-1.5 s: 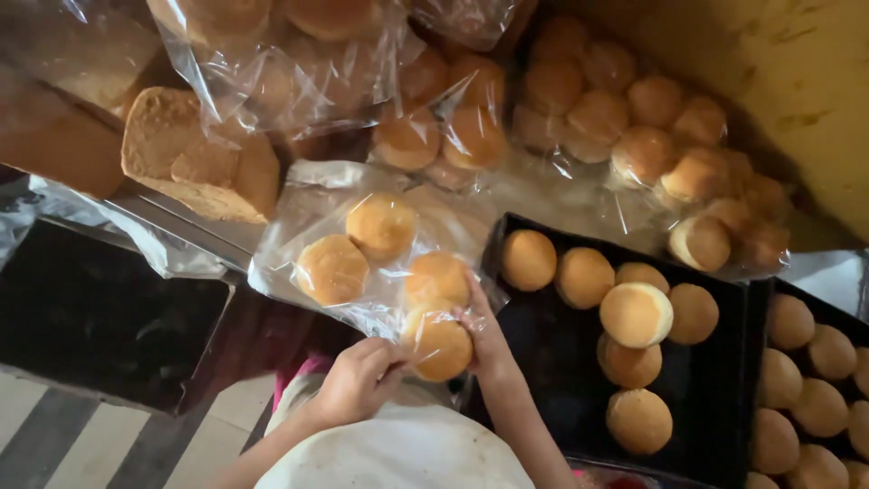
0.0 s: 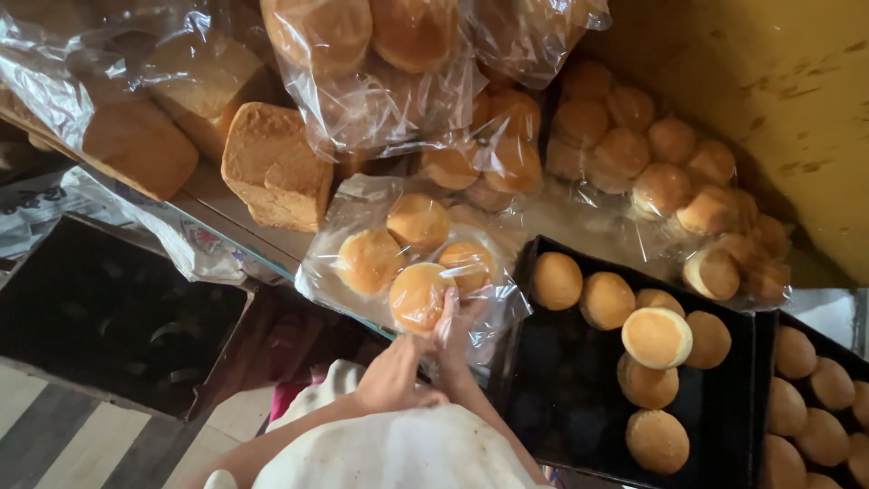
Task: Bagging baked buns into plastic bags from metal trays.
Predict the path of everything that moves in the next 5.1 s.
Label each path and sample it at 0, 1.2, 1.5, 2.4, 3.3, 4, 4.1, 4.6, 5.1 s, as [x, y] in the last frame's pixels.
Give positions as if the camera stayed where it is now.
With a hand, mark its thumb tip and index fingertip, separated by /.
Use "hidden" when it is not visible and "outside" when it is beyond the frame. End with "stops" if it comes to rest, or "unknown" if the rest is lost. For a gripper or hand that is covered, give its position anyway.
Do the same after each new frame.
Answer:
clear plastic bag of four buns: [414, 265] [405, 276] [401, 277] [398, 281] [383, 272] [395, 285] [392, 284] [380, 277] [391, 298]
left hand: [439, 375]/[425, 337] [410, 381]/[401, 380] [414, 395]/[404, 396] [458, 316]/[457, 304] [504, 305]/[492, 298] [424, 396]/[443, 386] [406, 404]/[430, 386] [379, 350]/[386, 342] [388, 382]/[403, 374]
right hand: [443, 297]/[468, 279] [438, 316]/[436, 291] [418, 335]/[425, 303] [452, 323]/[473, 302] [426, 304]/[434, 295] [473, 367]/[475, 349] [462, 361]/[465, 346] [463, 363]/[461, 361] [459, 341]/[432, 331]

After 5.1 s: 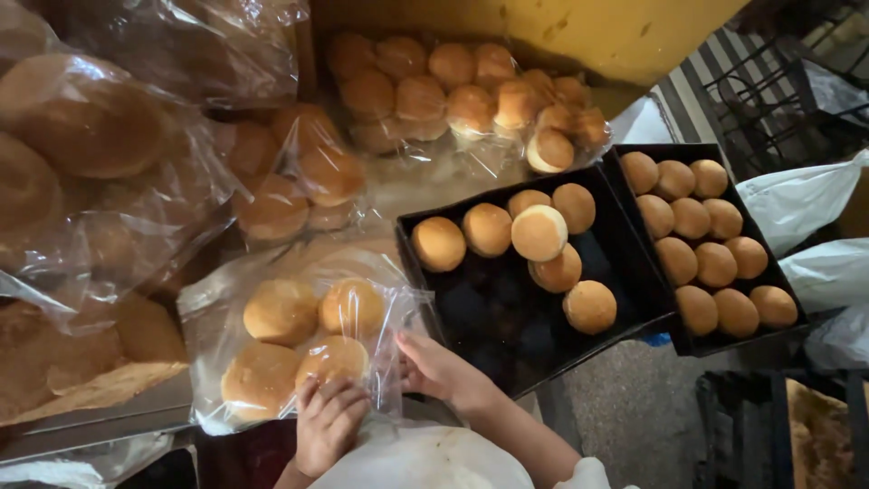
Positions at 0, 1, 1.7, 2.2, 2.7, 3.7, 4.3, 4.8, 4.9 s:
clear plastic bag of four buns: [310, 348] [372, 287] [637, 90] [580, 99] stops
round golden bun: [550, 151] [550, 151] [550, 151] [550, 151] [543, 142] [464, 299] [468, 327] stops
empty clear plastic bag: hidden [314, 313] [314, 313] [314, 313] [314, 313] [314, 313] [314, 313] [286, 343] [287, 348]
left hand: [362, 413]/[366, 399] [316, 370]/[289, 339] unknown
right hand: [399, 331]/[376, 338] [465, 266]/[425, 268] [691, 115]/[661, 88] [627, 137]/[611, 138] [544, 151]/[559, 129] [461, 337]/[471, 314] [441, 358]/[441, 360] [389, 362]/[383, 353] [397, 365]/[391, 354]

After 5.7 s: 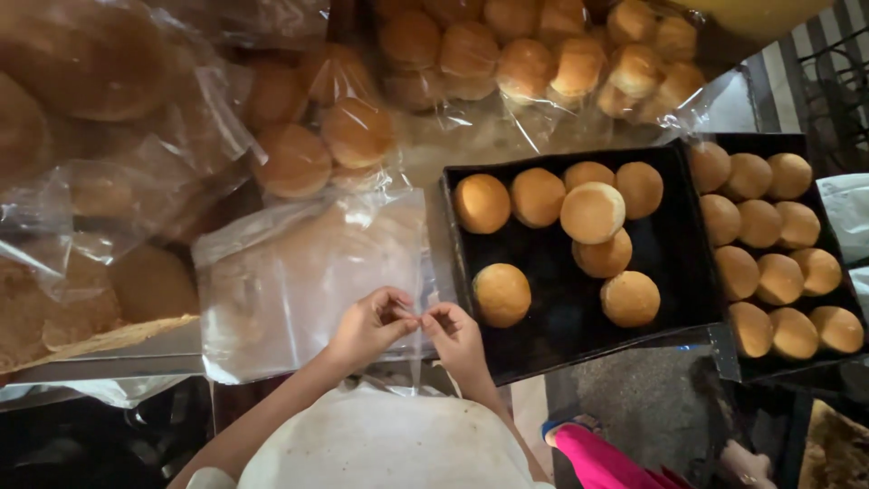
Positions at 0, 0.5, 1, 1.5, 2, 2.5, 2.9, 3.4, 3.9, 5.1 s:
empty clear plastic bag: [318, 285] [322, 282] [324, 281] [326, 289] [331, 290] [328, 291] [331, 288] [333, 287] [325, 292] [332, 302]
left hand: [412, 321]/[411, 303] [419, 325]/[420, 319] [399, 278]/[397, 291] [401, 294]/[410, 312] [408, 306]/[410, 320] [409, 332]/[410, 327] [409, 314]/[398, 320] [396, 283]/[401, 308] [397, 293]/[399, 324] [417, 329]/[397, 322]
right hand: [425, 319]/[424, 318] [422, 315]/[434, 285] [394, 303]/[417, 310] [402, 287]/[417, 299] [432, 285]/[435, 294] [423, 307]/[435, 313] [417, 315]/[418, 318] [382, 308]/[406, 314] [414, 273]/[424, 285] [423, 290]/[436, 287]

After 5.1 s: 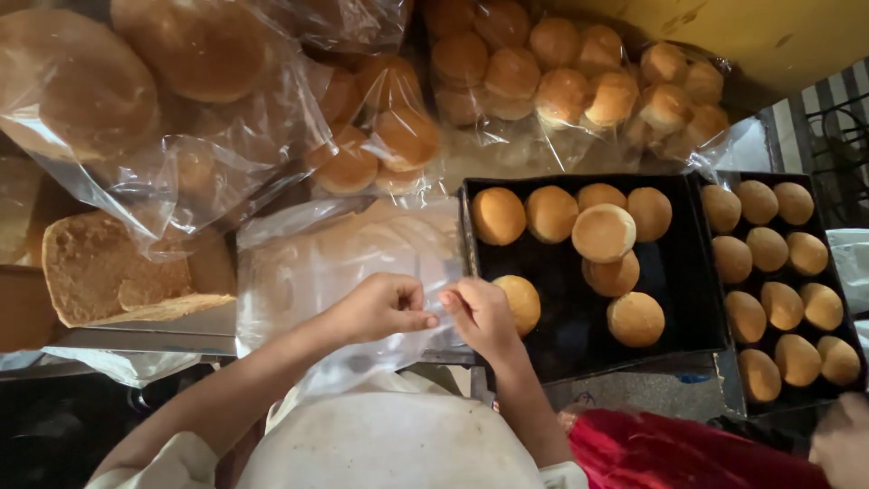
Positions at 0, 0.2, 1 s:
empty clear plastic bag: [353, 299] [346, 285] [368, 290]
left hand: [430, 332]/[412, 325] [430, 320]/[399, 311] [360, 274]/[362, 275]
right hand: [441, 294]/[452, 294] [450, 303]/[472, 292] [489, 322]/[499, 333]

